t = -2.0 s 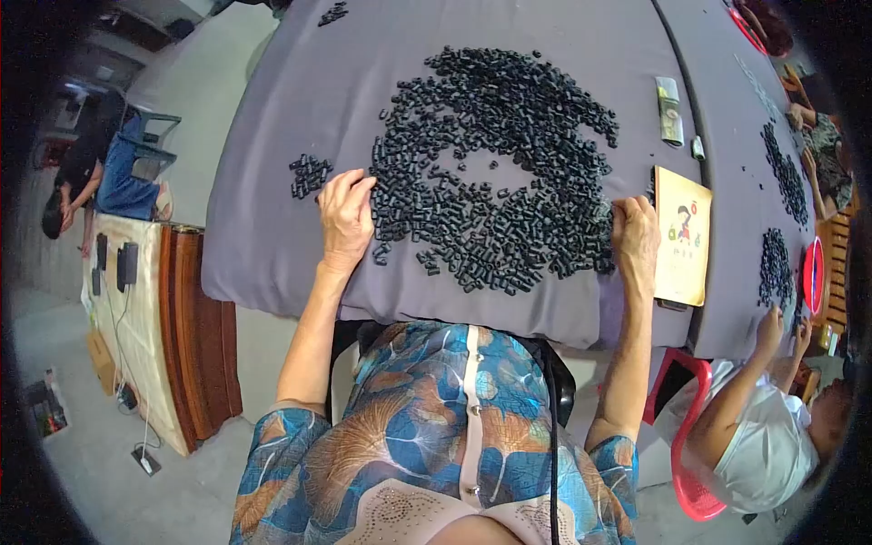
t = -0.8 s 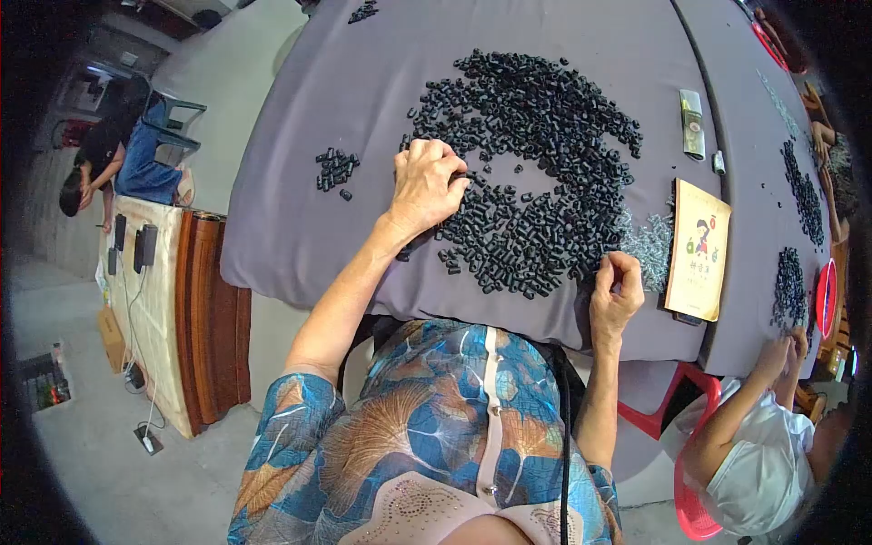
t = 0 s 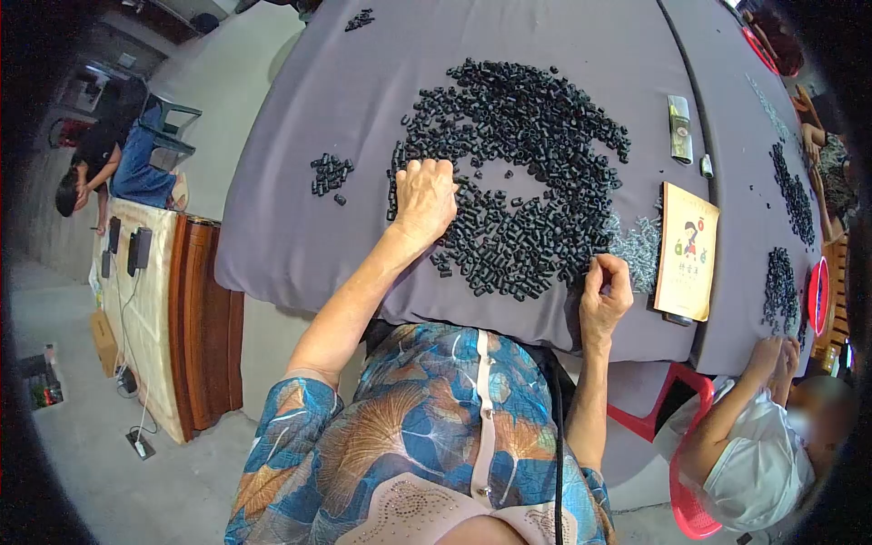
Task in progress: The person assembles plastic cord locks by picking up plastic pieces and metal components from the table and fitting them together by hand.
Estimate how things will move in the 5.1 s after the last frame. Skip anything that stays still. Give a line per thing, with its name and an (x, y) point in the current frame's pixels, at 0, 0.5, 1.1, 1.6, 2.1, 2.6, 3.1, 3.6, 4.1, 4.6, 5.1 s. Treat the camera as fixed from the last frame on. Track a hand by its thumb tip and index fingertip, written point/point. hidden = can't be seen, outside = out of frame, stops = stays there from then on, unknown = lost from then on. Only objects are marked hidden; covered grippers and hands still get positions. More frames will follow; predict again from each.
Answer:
black plastic cord lock piece: hidden (473, 192) (503, 231) (501, 237) (490, 242) (484, 248) (485, 247) (475, 243) (467, 231) (480, 223) (487, 233)
small metal spring: (594, 256) (587, 248) (508, 233) (506, 238) (491, 242) (488, 242) (484, 242) (481, 243) (472, 231) (486, 225) hidden
left hand: (452, 184)/(446, 179) (471, 200)/(468, 191) (502, 238)/(508, 226) (500, 246)/(505, 233) (489, 247)/(493, 238) (487, 254)/(489, 242) (492, 254)/(495, 243) (475, 254)/(481, 242) (468, 241)/(480, 224) (474, 227)/(491, 210) (484, 235)/(490, 225)
right hand: (598, 265)/(601, 260) (591, 262)/(593, 250) (517, 240)/(515, 232) (519, 243)/(515, 231) (504, 247)/(502, 242) (500, 247)/(498, 243) (496, 248)/(501, 245) (513, 179)/(509, 173) (516, 173)/(520, 171) (504, 231)/(499, 223) (501, 239)/(498, 234)

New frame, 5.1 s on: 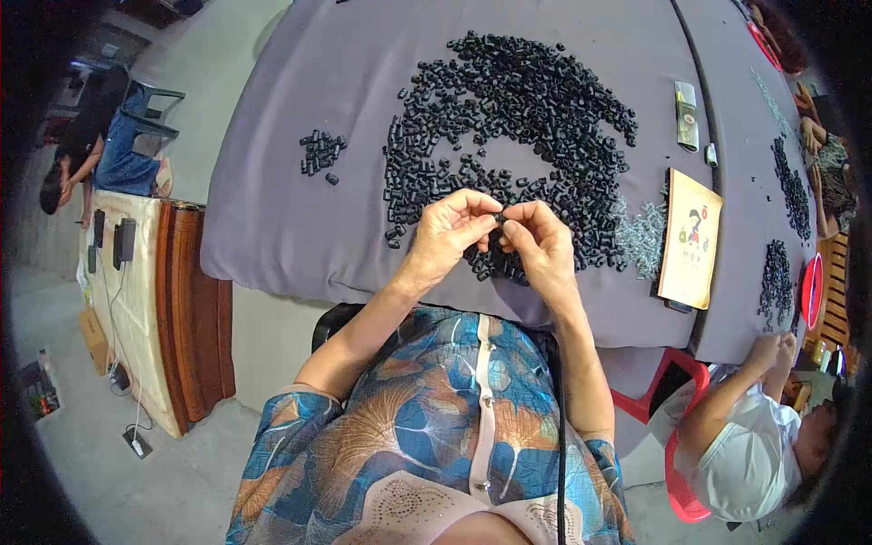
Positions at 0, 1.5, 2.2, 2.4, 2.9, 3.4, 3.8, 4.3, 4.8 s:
black plastic cord lock piece: (495, 217) (497, 217) (502, 230) (504, 234) (508, 247) (507, 244) (506, 232) (507, 242) (504, 234)
black plastic cord lock piece: (501, 218) (503, 218) (507, 231) (508, 235) (511, 248) (510, 244) (510, 234) (509, 243) (508, 235)
left hand: (492, 218)/(498, 207) (494, 217)/(502, 209) (498, 229)/(503, 221) (499, 233)/(504, 226) (504, 244)/(511, 239) (501, 241)/(507, 237) (497, 232)/(504, 223) (497, 243)/(506, 237) (496, 236)/(502, 224)
right hand: (509, 223)/(506, 218) (509, 225)/(509, 218) (512, 235)/(508, 224) (513, 238)/(508, 228) (518, 249)/(512, 248) (513, 245)/(507, 244) (516, 239)/(507, 228) (512, 242)/(504, 240) (516, 240)/(507, 231)

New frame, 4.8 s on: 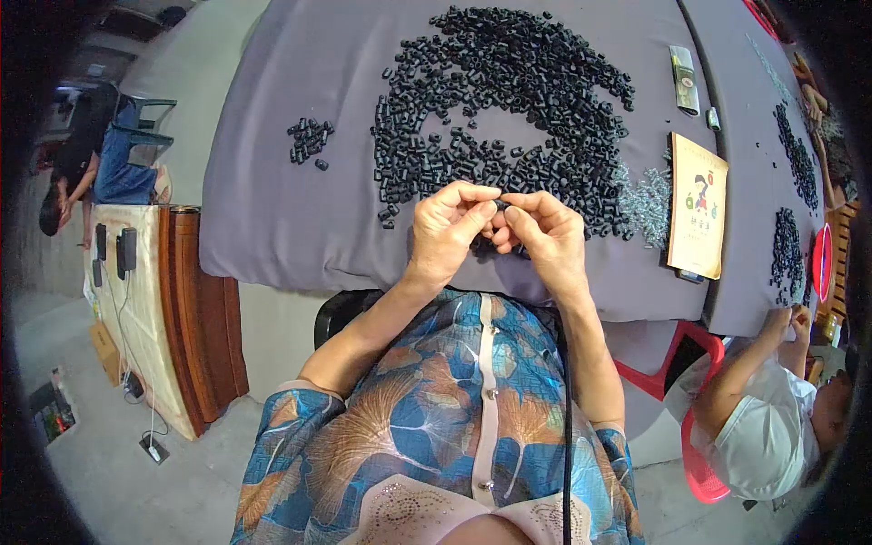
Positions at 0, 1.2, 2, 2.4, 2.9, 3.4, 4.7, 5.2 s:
black plastic cord lock piece: (499, 204) (499, 208) (501, 222) (499, 227) (495, 231) (499, 231) (518, 214) (515, 211)
black plastic cord lock piece: (503, 206) (501, 210) (504, 223) (502, 229) (497, 232) (503, 231) (521, 215) (517, 213)
left hand: (490, 207)/(496, 195) (492, 213)/(498, 203) (496, 221)/(495, 190) (489, 222)/(489, 193) (481, 223)/(490, 204) (486, 226)/(490, 203) (502, 205)/(512, 182) (503, 214)/(510, 200)
right hand: (511, 210)/(502, 201) (506, 215)/(499, 210) (504, 230)/(504, 216) (493, 241)/(487, 211) (489, 240)/(488, 217) (491, 243)/(494, 214) (512, 220)/(518, 194) (516, 224)/(524, 224)

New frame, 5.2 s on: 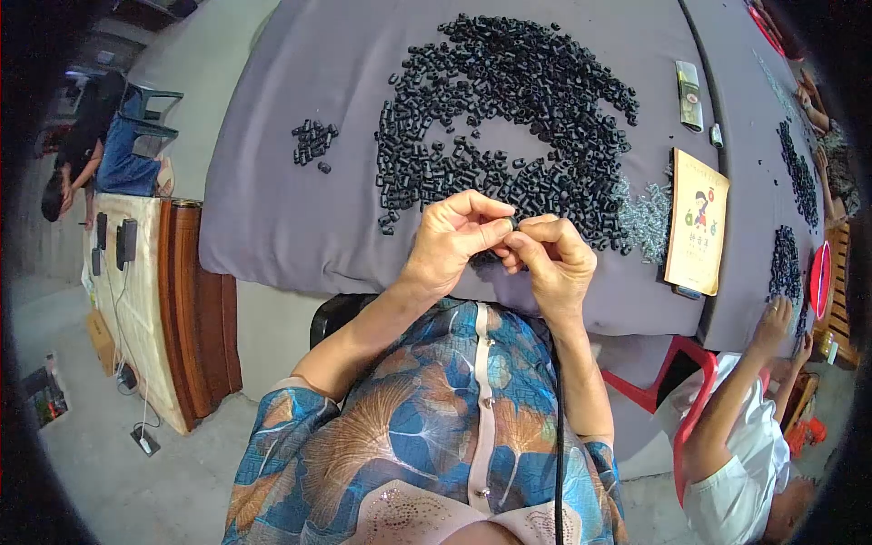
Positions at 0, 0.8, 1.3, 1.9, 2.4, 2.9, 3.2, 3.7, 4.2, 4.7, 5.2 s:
black plastic cord lock piece: (514, 223) (513, 227) (516, 233) (512, 240) (511, 249) (503, 251) (506, 251) (504, 255) (502, 251) (500, 253) (506, 263)
black plastic cord lock piece: (516, 225) (517, 229) (520, 235) (515, 241) (513, 250) (505, 253) (508, 253) (505, 256) (504, 252) (503, 255) (509, 264)
left hand: (502, 226)/(510, 212) (506, 231)/(514, 220) (507, 234)/(515, 223) (506, 240)/(512, 234) (505, 249)/(508, 242) (495, 255)/(500, 252) (498, 253)/(499, 251) (495, 254)/(496, 256) (494, 251)/(502, 243) (494, 252)/(499, 245) (497, 265)/(502, 254)
right hand: (515, 236)/(523, 236) (524, 235)/(523, 227) (526, 240)/(525, 232) (520, 247)/(519, 239) (519, 254)/(519, 248) (511, 257)/(510, 255) (514, 257)/(510, 252) (511, 263)/(511, 254) (506, 264)/(508, 259) (503, 265)/(510, 260) (509, 274)/(511, 262)

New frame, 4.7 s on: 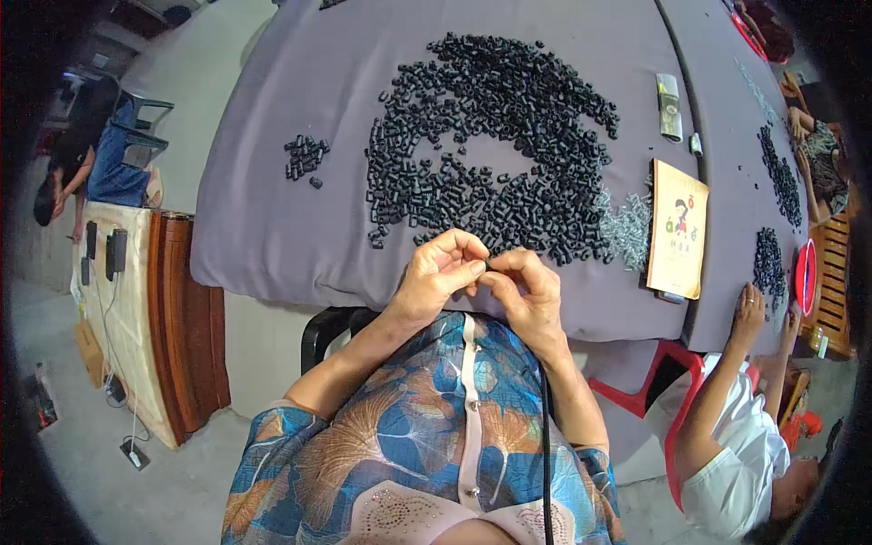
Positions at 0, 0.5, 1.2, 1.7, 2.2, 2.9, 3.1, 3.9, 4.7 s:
black plastic cord lock piece: (486, 264) (492, 273) (483, 258) (485, 250) (487, 257) (488, 252) (488, 258) (489, 253) (470, 237)
black plastic cord lock piece: (489, 266) (495, 274) (487, 260) (489, 251) (490, 258) (489, 253) (490, 259) (491, 254) (469, 238)
left hand: (481, 263)/(485, 256) (484, 276)/(489, 264) (472, 259)/(477, 247) (474, 252)/(479, 240) (479, 259)/(486, 251) (481, 255)/(491, 244) (481, 258)/(486, 239) (475, 253)/(483, 234) (463, 237)/(464, 227)
right hand: (489, 275)/(496, 271) (496, 284)/(497, 272) (492, 265)/(488, 257) (493, 257)/(488, 250) (495, 261)/(488, 260) (493, 261)/(491, 262) (494, 262)/(491, 256) (486, 257)/(482, 248) (562, 243)/(564, 229)

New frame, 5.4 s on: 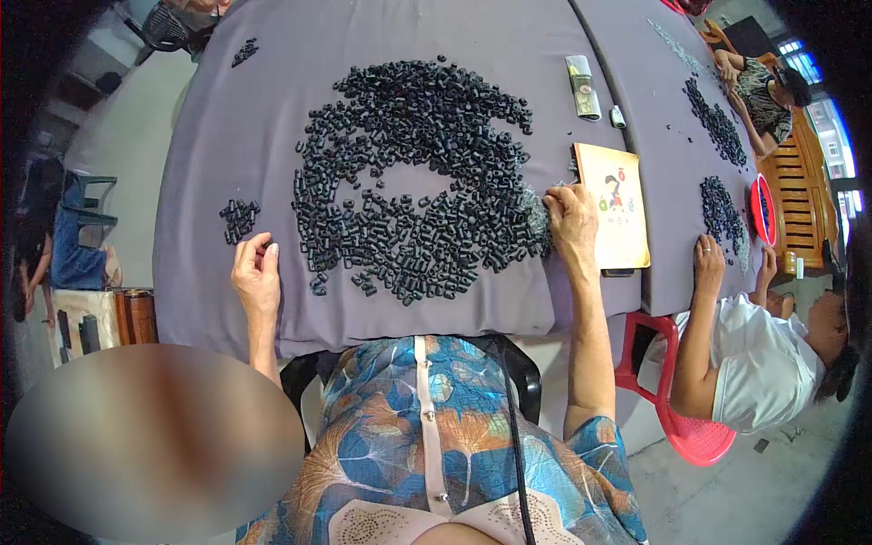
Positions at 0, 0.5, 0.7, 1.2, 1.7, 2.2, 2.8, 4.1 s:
right hand: (551, 198)/(553, 194) (538, 201)/(543, 188) (558, 204)/(569, 191) (544, 195)/(554, 178) (573, 222)/(578, 204) (572, 173)/(569, 149) (556, 164)/(559, 153) (580, 163)/(577, 155)

